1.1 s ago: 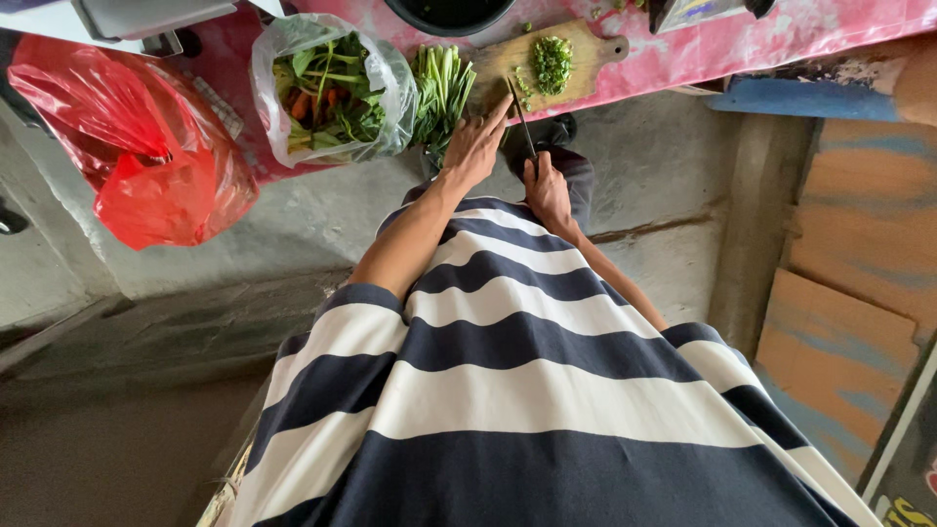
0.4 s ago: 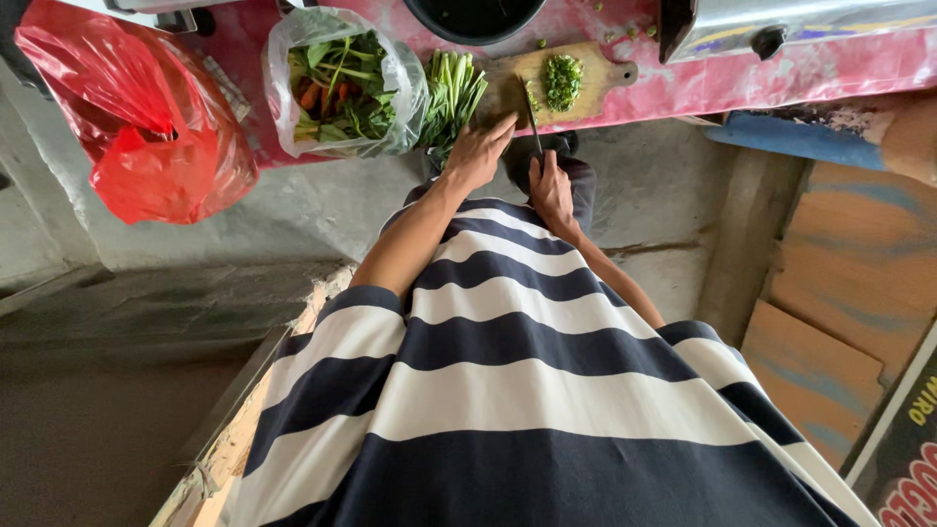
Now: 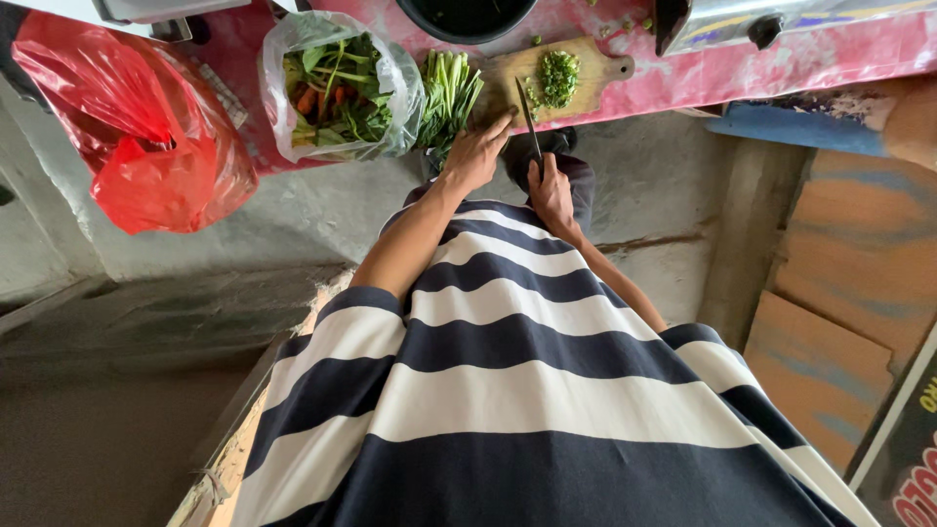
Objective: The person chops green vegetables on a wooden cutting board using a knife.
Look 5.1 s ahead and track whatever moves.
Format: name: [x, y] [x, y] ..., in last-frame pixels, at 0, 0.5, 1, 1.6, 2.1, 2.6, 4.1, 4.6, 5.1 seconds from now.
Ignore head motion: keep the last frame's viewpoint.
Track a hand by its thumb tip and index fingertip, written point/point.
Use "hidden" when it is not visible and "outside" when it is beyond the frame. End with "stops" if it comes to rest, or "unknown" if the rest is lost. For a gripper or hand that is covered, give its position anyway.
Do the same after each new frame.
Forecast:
black-handled kitchen knife: [530, 124] [527, 133] [522, 126] [532, 118] [522, 127] [521, 129] [537, 143] [533, 157] [543, 151]
left hand: [488, 156]/[507, 128] [487, 154]/[508, 124] [485, 156]/[504, 127] [482, 159]/[503, 127] [486, 157]/[504, 128] [486, 156]/[506, 127] [488, 163]/[507, 128] [496, 165]/[504, 127] [503, 171]/[499, 128]
right hand: [533, 163]/[540, 162] [530, 168]/[537, 166] [526, 165]/[535, 168] [532, 157]/[540, 161] [527, 166]/[537, 168] [526, 167]/[535, 168] [535, 175]/[543, 173] [538, 191]/[548, 187] [552, 187]/[559, 183]

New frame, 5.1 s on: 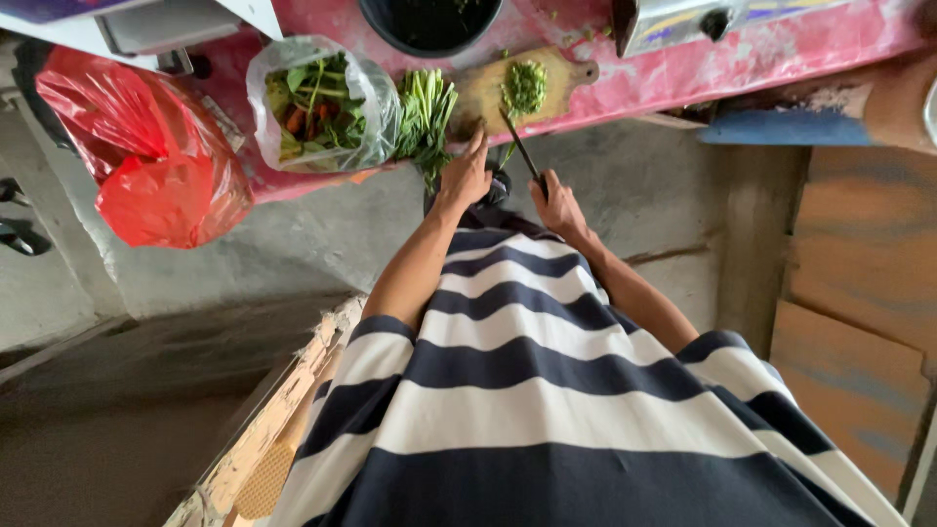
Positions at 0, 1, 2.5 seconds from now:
black-handled kitchen knife: [523, 151] [543, 163] [536, 133]
left hand: [488, 175]/[481, 133] [489, 173]/[485, 129] [495, 172]/[502, 128]
right hand: [534, 185]/[541, 181] [550, 195]/[554, 193] [546, 163]/[557, 159]

